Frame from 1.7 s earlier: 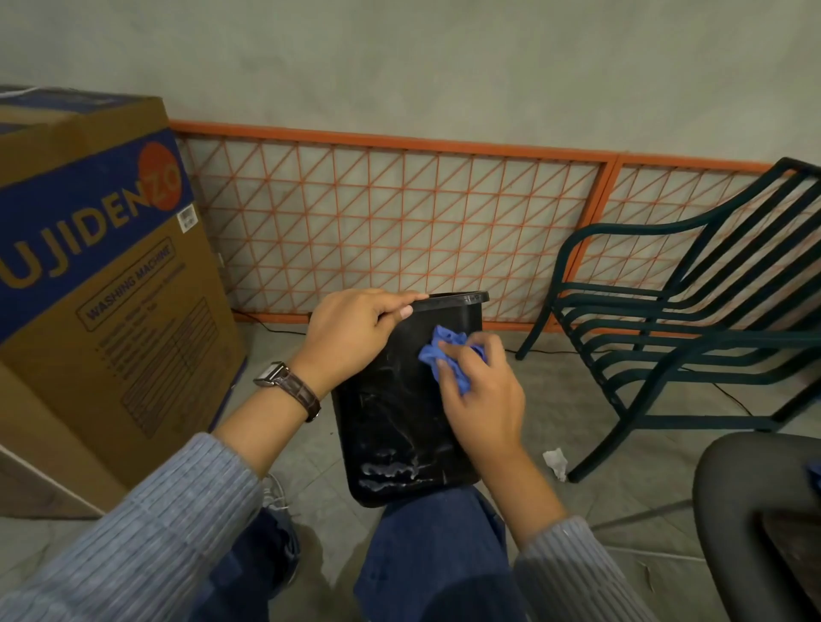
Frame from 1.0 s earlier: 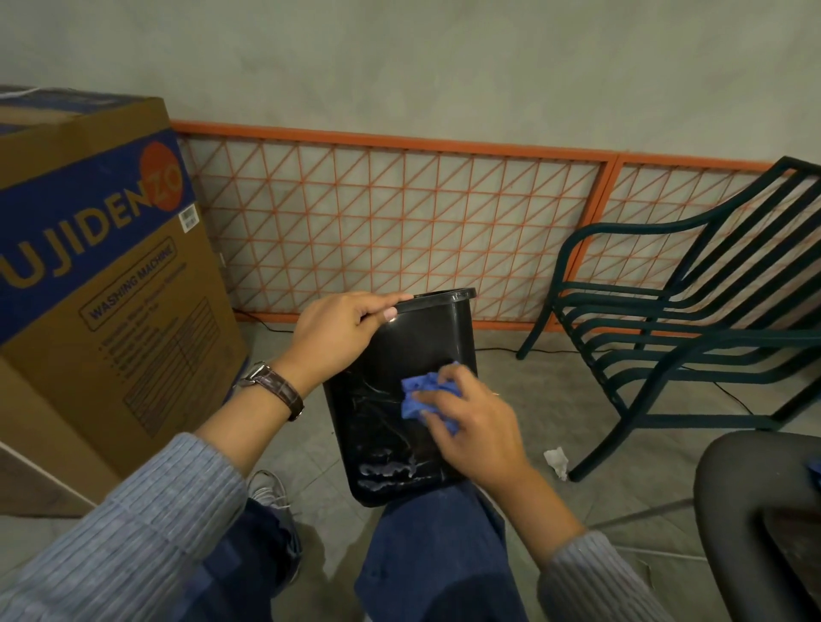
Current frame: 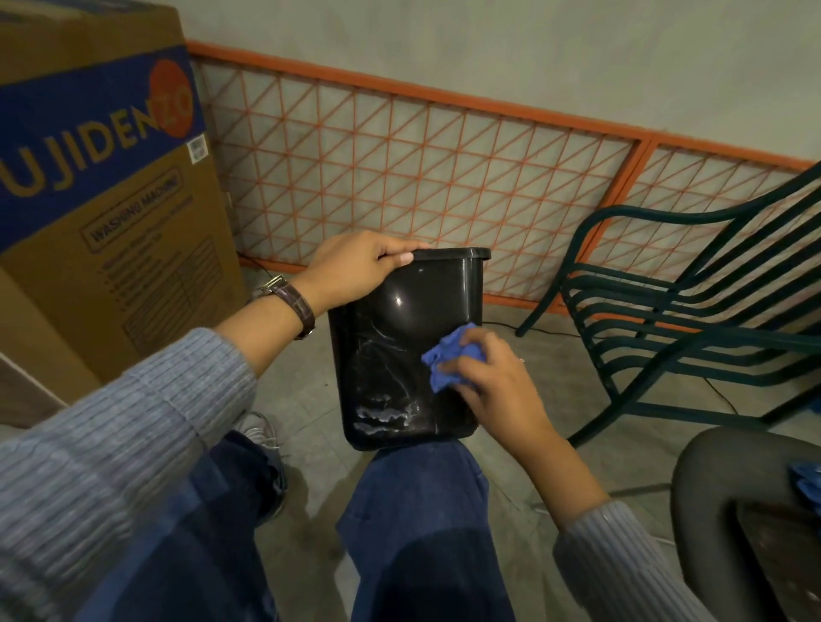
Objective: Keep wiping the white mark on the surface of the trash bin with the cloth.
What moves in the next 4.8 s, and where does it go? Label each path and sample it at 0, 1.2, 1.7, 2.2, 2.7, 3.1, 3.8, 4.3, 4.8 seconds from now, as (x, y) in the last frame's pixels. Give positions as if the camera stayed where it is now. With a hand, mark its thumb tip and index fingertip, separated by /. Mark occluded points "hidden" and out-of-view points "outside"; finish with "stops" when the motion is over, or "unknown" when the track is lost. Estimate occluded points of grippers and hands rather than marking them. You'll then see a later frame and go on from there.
blue cleaning cloth: (450, 357) (451, 363) (457, 354) (444, 340) (468, 406) (419, 388) (436, 352) (420, 359) (428, 362)
right hand: (452, 377)/(443, 367) (444, 377)/(440, 357) (448, 365)/(450, 347) (435, 348)/(436, 329) (467, 427)/(458, 418) (417, 403)/(407, 389) (425, 364)/(424, 348) (413, 372)/(414, 350) (418, 368)/(419, 352)

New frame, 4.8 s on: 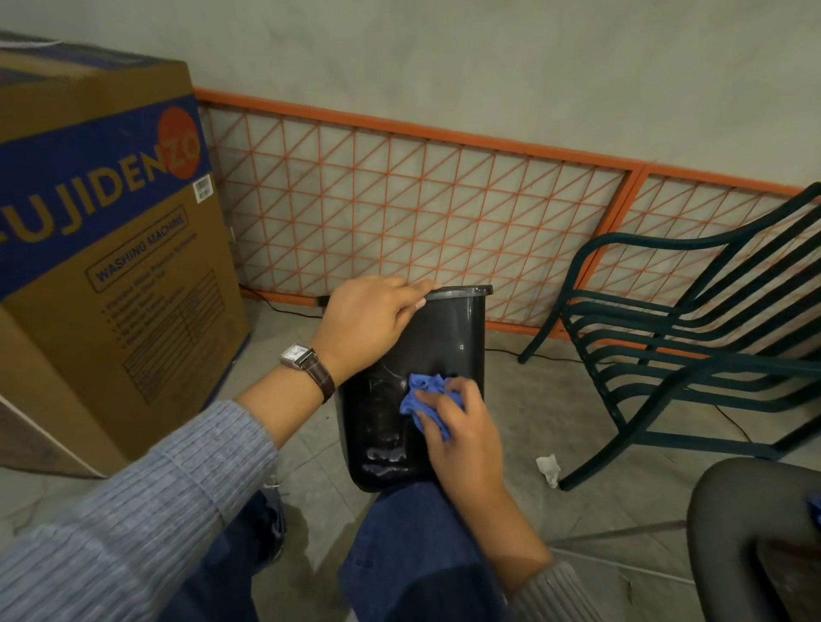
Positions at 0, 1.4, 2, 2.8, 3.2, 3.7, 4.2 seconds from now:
black plastic trash bin: (409, 386) (401, 385) (410, 386) (401, 384) (401, 383) (417, 391) (391, 384)
blue cleaning cloth: (430, 400) (419, 393) (540, 443) (441, 373) (428, 395) (468, 347) (465, 339)
left hand: (420, 296)/(433, 280) (402, 291)/(418, 274) (413, 289)/(428, 272) (411, 290)/(425, 273) (407, 290)/(421, 273) (431, 299)/(440, 252) (416, 284)/(426, 277)
right hand: (420, 407)/(421, 390) (399, 430)/(405, 370) (523, 429)/(537, 388) (444, 398)/(446, 348) (432, 424)/(415, 381) (479, 353)/(467, 332) (453, 343)/(459, 319)

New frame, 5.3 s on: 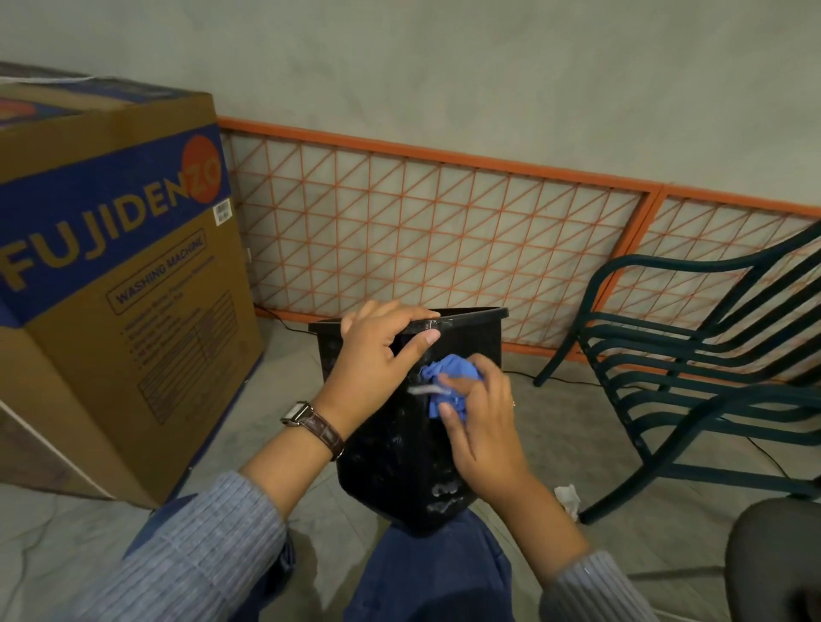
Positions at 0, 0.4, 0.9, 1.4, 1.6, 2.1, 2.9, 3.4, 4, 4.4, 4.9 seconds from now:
black plastic trash bin: (409, 418) (412, 416) (423, 413) (414, 407) (420, 408) stops
blue cleaning cloth: (449, 383) (443, 386) (455, 406) (476, 413) (489, 434) (491, 475) (469, 449) (438, 482) (457, 393) (455, 368) (446, 415)
left hand: (436, 327)/(441, 312) (432, 318)/(437, 303) (432, 324)/(435, 312) (413, 324)/(416, 313) (414, 323)/(417, 313) (409, 320)/(414, 312) (413, 318)/(419, 312) (422, 318)/(426, 310) stops
right hand: (445, 397)/(440, 373) (441, 397)/(431, 376) (450, 414)/(442, 397) (474, 412)/(468, 398) (487, 440)/(485, 407) (490, 488)/(469, 469) (481, 473)/(455, 428) (456, 493)/(424, 471) (446, 403)/(463, 364) (449, 373)/(474, 345) (436, 428)/(454, 387)

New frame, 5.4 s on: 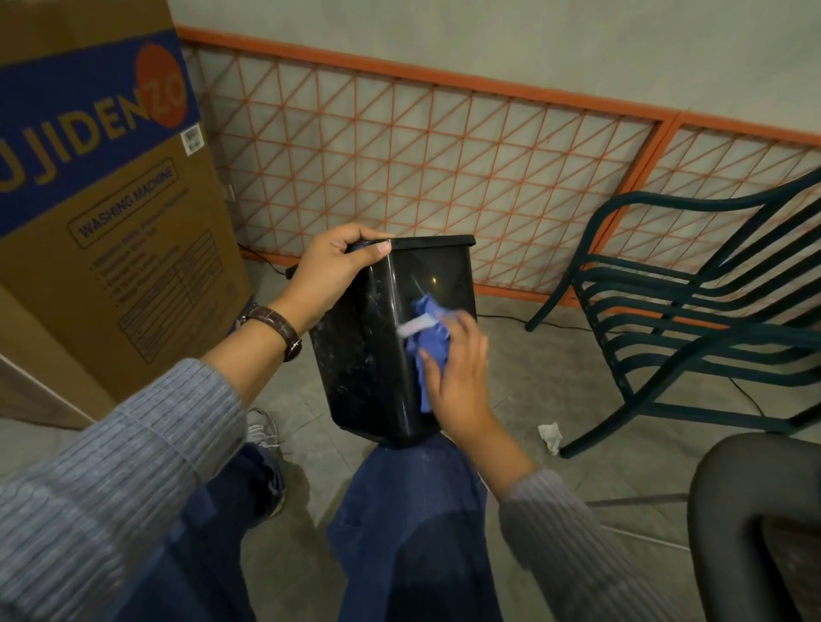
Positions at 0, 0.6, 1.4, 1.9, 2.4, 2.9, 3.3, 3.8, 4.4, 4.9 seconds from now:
black plastic trash bin: (393, 337) (382, 341) (377, 343) (386, 357) (384, 352) (387, 351) (393, 350) stops
blue cleaning cloth: (432, 339) (454, 317) (410, 333) (487, 308) (471, 312) (485, 335) (480, 307) (471, 307) (457, 333) (466, 317)
left hand: (387, 246)/(394, 237) (391, 247)/(393, 239) (395, 238)/(398, 231) (455, 251)/(460, 220) (341, 251)/(362, 225) (397, 243)/(417, 220) (399, 243)/(419, 221) (394, 247)/(412, 226) (403, 245)/(420, 226) (406, 244)/(423, 225)
right hand: (421, 346)/(437, 310) (452, 313)/(463, 294) (404, 339)/(417, 304) (486, 281)/(480, 255) (472, 284)/(471, 262) (484, 326)/(502, 296) (471, 304)/(481, 277) (459, 308)/(465, 286) (442, 348)/(442, 318) (450, 328)/(455, 301)

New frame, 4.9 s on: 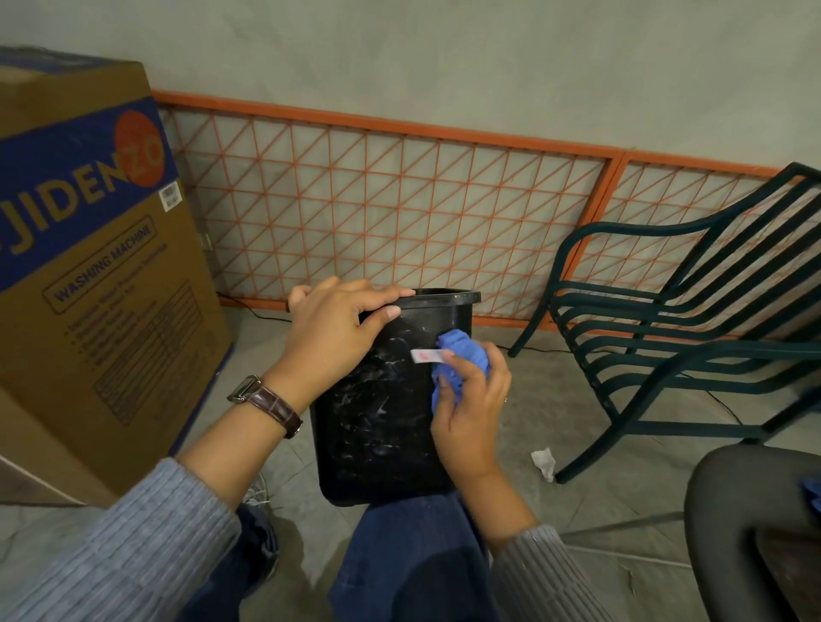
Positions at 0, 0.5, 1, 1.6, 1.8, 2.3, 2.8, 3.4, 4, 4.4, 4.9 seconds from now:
black plastic trash bin: (389, 396) (381, 397) (380, 395) (388, 394) (387, 393) (380, 393) (386, 393) (385, 395) (412, 404) stops
blue cleaning cloth: (458, 362) (458, 387) (445, 405) (460, 391) (450, 360) (428, 346) (419, 369) (438, 370) (486, 345) (552, 429) (504, 358)
left hand: (397, 298)/(411, 279) (383, 296)/(399, 277) (383, 296)/(396, 277) (397, 294)/(405, 276) (397, 294)/(405, 276) (383, 294)/(397, 276) (387, 294)/(404, 278) (387, 297)/(406, 276) (407, 316)/(419, 293) (387, 300)/(399, 283) (384, 308)/(394, 286)
right hand: (443, 373)/(446, 347) (445, 388)/(448, 361) (431, 423)/(425, 390) (446, 404)/(447, 375) (432, 372)/(436, 336) (411, 368)/(410, 328) (397, 393)/(388, 351) (425, 387)/(411, 362) (484, 358)/(468, 332) (551, 424)/(518, 402) (500, 328)/(539, 340)

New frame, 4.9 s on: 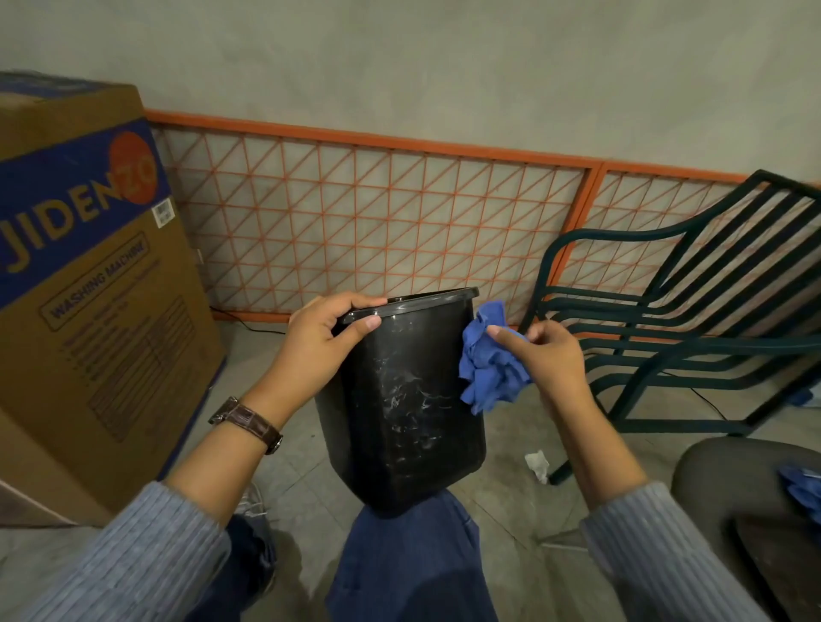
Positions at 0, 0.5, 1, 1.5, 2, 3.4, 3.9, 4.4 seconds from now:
blue cleaning cloth: (491, 359) (483, 342) (484, 343) (456, 338) (434, 337) (455, 352) (440, 354) (457, 363)
left hand: (377, 314)/(386, 294) (379, 316)/(389, 296) (396, 314)/(400, 295) (401, 305)/(406, 291) (414, 304)/(418, 291) (392, 310)/(398, 296) (384, 309)/(390, 296) (379, 308)/(381, 295)
right hand: (487, 331)/(523, 341) (489, 328)/(491, 310) (458, 332)/(489, 313) (447, 344)/(451, 322) (417, 346)/(422, 323) (450, 344)/(450, 349) (432, 359)/(433, 362) (448, 352)/(468, 324)

